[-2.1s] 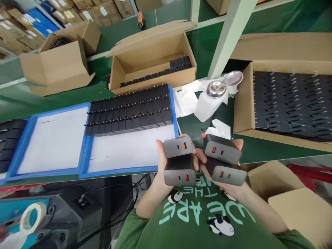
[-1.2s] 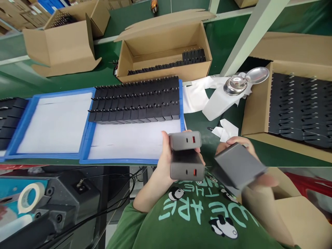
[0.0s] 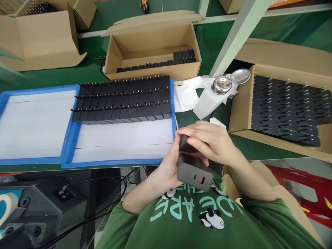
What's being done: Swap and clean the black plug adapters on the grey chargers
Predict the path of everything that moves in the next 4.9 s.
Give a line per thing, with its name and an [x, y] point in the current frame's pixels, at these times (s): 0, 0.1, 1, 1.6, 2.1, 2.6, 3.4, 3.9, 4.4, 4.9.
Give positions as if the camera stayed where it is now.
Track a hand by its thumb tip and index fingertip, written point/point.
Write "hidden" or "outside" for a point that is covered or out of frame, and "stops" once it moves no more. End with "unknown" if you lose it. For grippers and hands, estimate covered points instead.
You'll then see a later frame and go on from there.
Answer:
grey charger with black plug: [188, 144] [189, 142] [185, 163] [181, 179] [187, 166] [194, 169] [183, 152] [204, 162] [215, 179] [201, 166]
grey charger with black plug: [195, 174] [194, 170] [190, 173] [203, 170] [211, 154] [209, 152] [207, 149] [216, 157] [227, 166] [213, 149]
left hand: [176, 128]/[203, 159] [176, 127]/[202, 158] [193, 201]/[179, 152] [198, 187]/[200, 162] [202, 187]/[189, 129] [180, 191]/[191, 129] [206, 188]/[185, 127] [226, 201]/[208, 129] [206, 173]/[213, 158] [199, 158]/[212, 143]
right hand: [188, 141]/[177, 136] [192, 132]/[176, 134] [192, 185]/[193, 153] [184, 186]/[194, 165] [201, 164]/[207, 147] unknown

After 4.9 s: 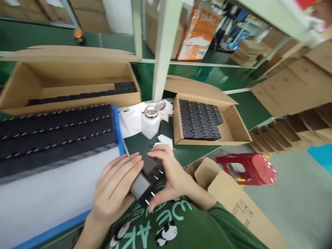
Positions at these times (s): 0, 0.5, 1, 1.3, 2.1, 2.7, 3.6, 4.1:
grey charger with black plug: [142, 190] [232, 129] hidden hidden hidden hidden hidden hidden
grey charger with black plug: [152, 168] [237, 123] hidden hidden hidden hidden hidden hidden
grey charger with black plug: hidden [148, 168] [148, 168] [146, 168] [128, 174] [120, 164] [100, 157] [118, 175]
grey charger with black plug: hidden [157, 166] [157, 166] [158, 166] [165, 171] [163, 175] [151, 162] [162, 158]
left hand: [141, 182]/[146, 164] [144, 163]/[142, 147] [149, 183]/[145, 154] [151, 176]/[150, 159] [104, 190]/[130, 154] [90, 165]/[129, 152] [88, 155]/[121, 151] [123, 198]/[109, 164]
right hand: [143, 216]/[150, 153] [226, 134]/[234, 121] [221, 135]/[225, 119] [152, 185]/[152, 158] [174, 190]/[163, 153] [171, 198]/[163, 156] [146, 171]/[143, 147] [155, 168]/[166, 154]

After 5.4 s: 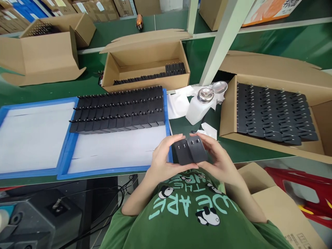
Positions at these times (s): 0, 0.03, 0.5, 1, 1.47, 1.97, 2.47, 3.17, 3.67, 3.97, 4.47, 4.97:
grey charger with black plug: [183, 152] [183, 152] [184, 154] [178, 152] [311, 117] hidden hidden [312, 104] stops
grey charger with black plug: [197, 149] [197, 149] [194, 147] [187, 149] [324, 117] hidden hidden [320, 104] stops
pair of grey chargers with black plugs: [145, 120] [145, 120] [145, 120] [145, 120] [145, 120] [145, 120] [145, 120] [139, 120] [179, 153] [190, 153] stops
pair of grey chargers with black plugs: [158, 118] [158, 118] [158, 118] [158, 118] [158, 118] [158, 118] [158, 118] [153, 120] [207, 151] stops
small white wiping cloth: [209, 131] [209, 131] [209, 131] [209, 131] [209, 131] [209, 131] [209, 131] [209, 131] [209, 131] [209, 131] [208, 133] [221, 139]
left hand: [197, 169]/[182, 136] [197, 168]/[182, 136] [198, 168]/[184, 143] [197, 160]/[201, 145] [186, 148]/[183, 128] [141, 136]/[128, 125] [147, 128]/[141, 110] [150, 127]/[143, 117] [187, 162]/[180, 145] [198, 163]/[192, 146] [182, 165]/[176, 138] [186, 161]/[184, 139]
right hand: [196, 162]/[197, 134] [197, 161]/[197, 134] [185, 169]/[195, 135] [199, 160]/[208, 132] outside unknown

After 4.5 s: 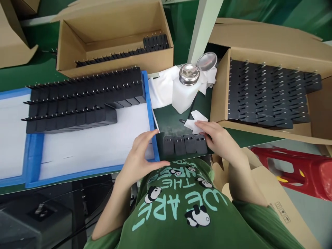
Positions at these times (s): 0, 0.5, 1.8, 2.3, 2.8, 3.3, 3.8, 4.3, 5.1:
small white wiping cloth: [196, 122] [210, 129] [233, 140] [215, 137] [212, 137] [212, 129] [167, 135] [184, 132] [212, 139]
left hand: [168, 160]/[159, 131] [173, 155]/[168, 132] [178, 165]/[171, 154] [176, 156]/[171, 130] [179, 155]/[177, 132] [192, 167]/[199, 162] [192, 155]/[200, 151] [193, 155]/[200, 151] [184, 164]/[178, 128]
right hand: [205, 131]/[193, 124] [217, 131]/[217, 126] [233, 144]/[236, 141] [223, 141]/[219, 136] [219, 141]/[215, 136] [221, 133]/[218, 126] [169, 136]/[171, 146] [192, 132]/[184, 141] [219, 142]/[214, 134]

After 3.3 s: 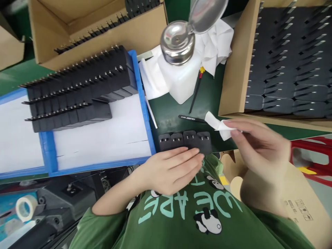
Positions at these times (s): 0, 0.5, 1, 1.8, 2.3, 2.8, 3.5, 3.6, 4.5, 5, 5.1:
pair of grey chargers with black plugs: [171, 141] [171, 141] [171, 141] [171, 141] [172, 144] [173, 143] [169, 141] [169, 141] [177, 142] [168, 142] [151, 145]
pair of grey chargers with black plugs: [198, 141] [198, 141] [198, 141] [198, 141] [198, 141] [198, 141] [198, 141] [198, 141] [198, 141] [202, 145] [214, 147]
small white wiping cloth: [219, 126] [159, 135] [179, 131] [217, 140] [207, 143] [176, 146] [165, 149] [156, 152] [212, 126] stops
left hand: [191, 172]/[199, 166] [192, 158]/[202, 153] [193, 158]/[202, 152] [181, 167]/[168, 129] [179, 153]/[180, 124] [175, 146]/[179, 125] [167, 152]/[156, 123] [165, 150]/[155, 123] [185, 155]/[182, 129] [182, 152]/[170, 130] [151, 156]/[152, 126]
right hand: [232, 132]/[227, 124] [163, 135]/[166, 146] [190, 131]/[182, 140] [228, 143]/[221, 134] [216, 156]/[206, 146] [176, 159]/[168, 152] [182, 160]/[168, 149] [166, 163]/[159, 157] [200, 162]/[210, 127] [189, 160]/[194, 130] [217, 171]/[214, 125]

